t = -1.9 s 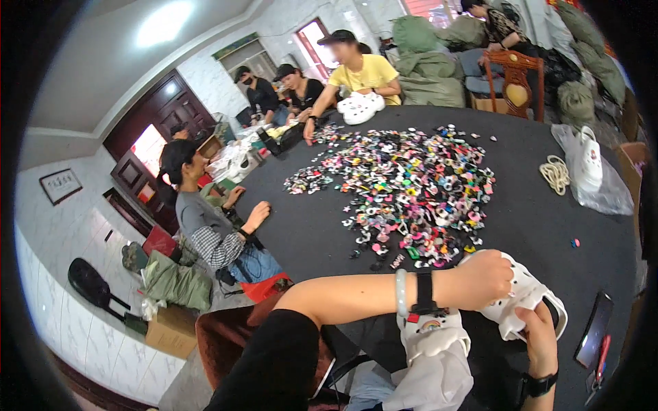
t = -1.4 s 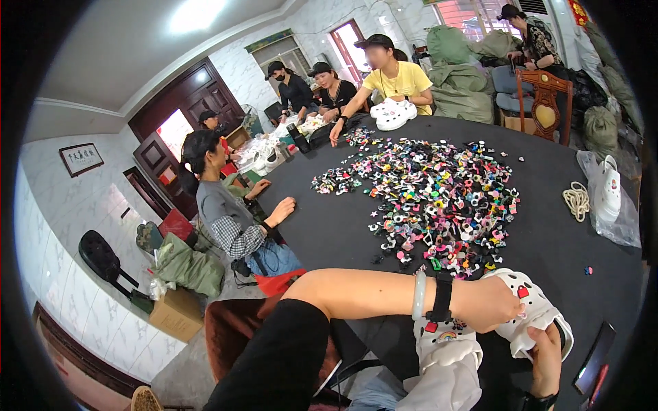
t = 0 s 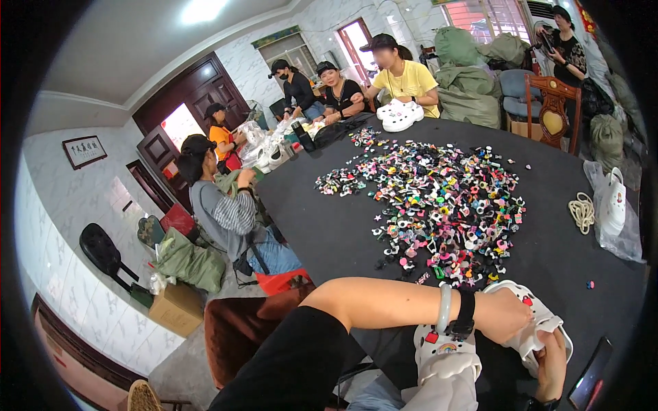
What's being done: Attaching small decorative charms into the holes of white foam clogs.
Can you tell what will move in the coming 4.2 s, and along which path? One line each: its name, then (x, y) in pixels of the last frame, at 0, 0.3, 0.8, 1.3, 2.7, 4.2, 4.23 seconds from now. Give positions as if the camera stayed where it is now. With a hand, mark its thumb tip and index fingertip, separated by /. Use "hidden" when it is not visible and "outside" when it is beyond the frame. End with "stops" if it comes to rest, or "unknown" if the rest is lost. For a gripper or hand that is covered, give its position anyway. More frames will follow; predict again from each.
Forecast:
small pink and white charm: hidden hidden (528, 317) (469, 233) (455, 259) (520, 305) (519, 305)
left hand: (510, 328)/(514, 322) (509, 329)/(511, 324) (519, 318)/(518, 312) (467, 248)/(477, 231) (441, 258)/(447, 255) (519, 310)/(526, 306) (519, 311)/(526, 307)

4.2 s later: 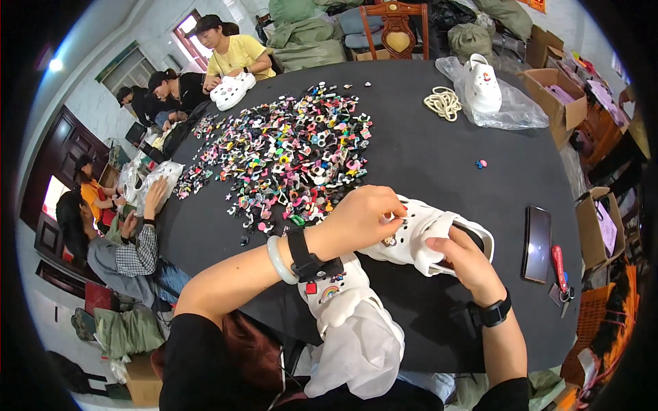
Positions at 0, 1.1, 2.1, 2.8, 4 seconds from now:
small pink and white charm: (396, 217) (419, 224) (404, 223) (408, 222) (404, 232)
left hand: (399, 222)/(405, 215) (414, 227)/(410, 222) (395, 233)/(404, 222) (401, 225)/(398, 225) (403, 237)/(400, 228)
right hand: (432, 240)/(420, 231) (444, 238)/(432, 227) (429, 235)/(417, 229) (430, 238)/(416, 235) (417, 259)/(412, 237)

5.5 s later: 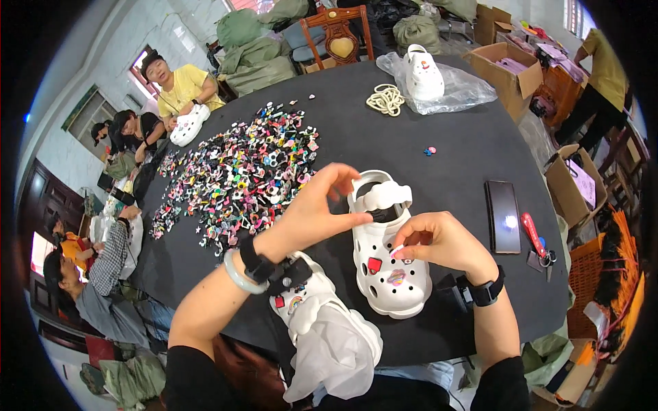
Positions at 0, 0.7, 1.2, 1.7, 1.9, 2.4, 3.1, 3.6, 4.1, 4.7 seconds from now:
white foam clog with charms: (389, 247) (372, 240) (358, 237) (358, 237) (361, 237) stops
small pink and white charm: (396, 252) (395, 240) (386, 238) (372, 235) (373, 235) (377, 234) (376, 238) (377, 233) stops
left hand: (366, 225)/(363, 184) (370, 247)/(376, 232) (360, 243)/(370, 230) (362, 241)/(370, 232) (365, 241)/(374, 231) (368, 239)/(378, 228) (369, 238)/(377, 229) (370, 238)/(376, 229) (368, 238)/(378, 229) (365, 241)/(375, 230)
right hand: (400, 256)/(397, 247) (395, 245)/(393, 238) (387, 246)/(383, 236) (378, 234)/(377, 229) (374, 236)/(377, 232) (383, 236)/(379, 231) (381, 235)/(379, 234) (381, 232)/(384, 228) (381, 230)/(386, 218) (375, 238)/(388, 222)

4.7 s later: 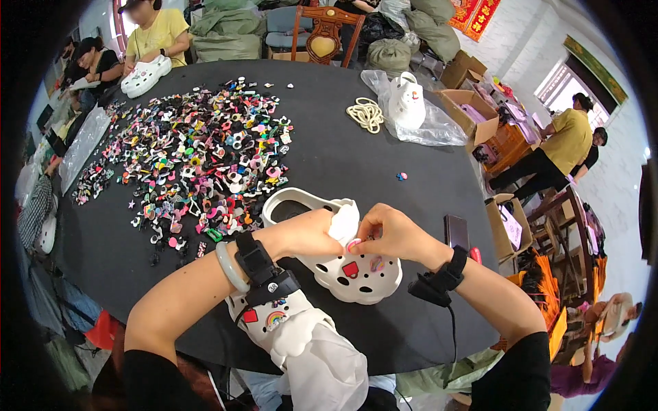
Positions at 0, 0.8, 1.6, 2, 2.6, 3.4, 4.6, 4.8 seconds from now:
left hand: (342, 254)/(349, 244) (352, 253)/(357, 238) (354, 244)/(357, 237) (356, 248)/(359, 239) (352, 248)/(350, 242) (350, 241)/(351, 235) (358, 251)/(364, 239) (357, 259)/(356, 241)
right hand: (354, 253)/(365, 239) (359, 252)/(349, 222) (353, 250)/(347, 222) (354, 253)/(350, 227) (347, 260)/(346, 227) (343, 250)/(340, 227) (357, 245)/(355, 219) (358, 246)/(357, 225)

